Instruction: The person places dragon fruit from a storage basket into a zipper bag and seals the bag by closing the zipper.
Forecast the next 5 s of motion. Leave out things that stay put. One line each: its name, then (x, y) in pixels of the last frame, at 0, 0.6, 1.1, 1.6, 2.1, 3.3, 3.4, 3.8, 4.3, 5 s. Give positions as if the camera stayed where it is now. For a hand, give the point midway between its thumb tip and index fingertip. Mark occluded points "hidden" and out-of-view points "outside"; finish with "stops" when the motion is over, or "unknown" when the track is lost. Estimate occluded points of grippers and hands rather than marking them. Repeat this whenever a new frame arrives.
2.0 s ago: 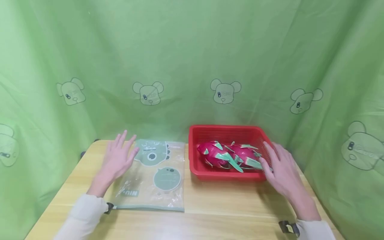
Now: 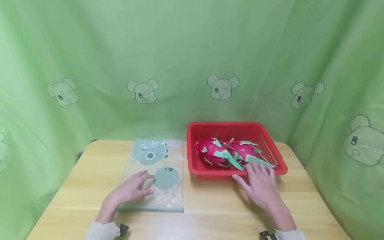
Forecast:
clear zipper bag with green print: (153, 174) (154, 174) (153, 174) (153, 173) (155, 174) (150, 167) (149, 165) (140, 155) (125, 153) (119, 155)
left hand: (163, 182) (162, 197) (161, 194) (165, 186) (167, 183) (153, 159) (149, 156) (134, 149) (119, 149) (106, 147)

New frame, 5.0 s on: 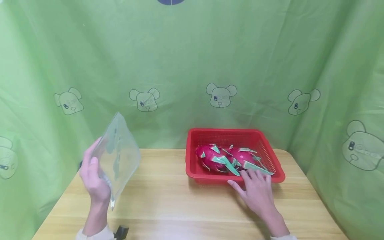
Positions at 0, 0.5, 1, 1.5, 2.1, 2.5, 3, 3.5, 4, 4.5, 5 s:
clear zipper bag with green print: (119, 157) (129, 156) (146, 158) (152, 164) (153, 167) (154, 166) (153, 166) (151, 164) (149, 161) (144, 159) (143, 159)
left hand: (107, 149) (120, 144) (141, 143) (155, 145) (156, 145) (154, 143) (156, 142) (149, 139) (144, 138) (138, 136) (139, 136)
right hand: (243, 177) (244, 177) (239, 164) (190, 157) (186, 157) (189, 156) (187, 155) (187, 152) (184, 149) (198, 146) (211, 148)

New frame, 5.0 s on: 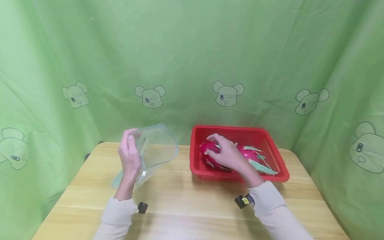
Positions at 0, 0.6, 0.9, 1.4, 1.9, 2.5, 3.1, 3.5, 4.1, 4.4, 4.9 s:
left hand: (145, 133) (146, 133) (146, 134) (147, 134) (148, 135) (149, 136) (150, 136) (147, 137) (147, 138) (148, 138) (148, 141)
right hand: (216, 146) (222, 149) (223, 151) (225, 153) (226, 152) (225, 151) (228, 154) stops

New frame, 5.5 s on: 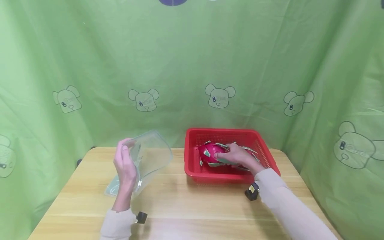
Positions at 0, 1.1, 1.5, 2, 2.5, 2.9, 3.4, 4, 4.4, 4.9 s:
pink dragon fruit with green leaves: (216, 154) (224, 135) (227, 130) (227, 128) (226, 131) (228, 132) (226, 133) (220, 134) (213, 137) (210, 137)
right hand: (228, 152) (240, 138) (243, 135) (243, 134) (243, 137) (245, 139) (245, 141) (239, 142) (233, 144) (231, 145)

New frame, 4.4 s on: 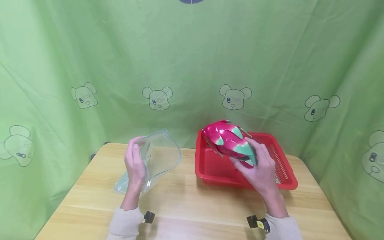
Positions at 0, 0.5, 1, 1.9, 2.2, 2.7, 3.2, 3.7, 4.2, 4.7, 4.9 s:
clear zipper bag with green print: (153, 161) (153, 161) (153, 161) (153, 162) (153, 163) (153, 163) (152, 164) (152, 165) (151, 167) (150, 170) (150, 170)
pink dragon fruit with green leaves: (227, 139) (224, 140) (217, 140) (206, 142) (203, 143) (197, 144) (193, 145) (188, 144) (180, 147) (174, 150) (173, 151)
left hand: (150, 141) (151, 141) (151, 141) (151, 141) (152, 141) (152, 141) (154, 141) (155, 142) (157, 142) stops
right hand: (248, 148) (246, 149) (240, 149) (228, 150) (225, 150) (219, 153) (215, 154) (211, 152) (204, 154) (197, 157) (195, 158)

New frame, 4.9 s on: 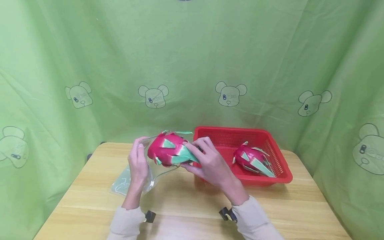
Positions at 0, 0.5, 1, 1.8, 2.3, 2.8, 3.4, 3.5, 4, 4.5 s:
pink dragon fruit with green leaves: (170, 149) (168, 152) (167, 153) (164, 157) (162, 160) (160, 162) (159, 167) (159, 167) (158, 169) (156, 175)
right hand: (193, 155) (189, 156) (187, 157) (181, 159) (177, 161) (173, 163) (171, 165) (172, 166) (173, 167) (171, 170)

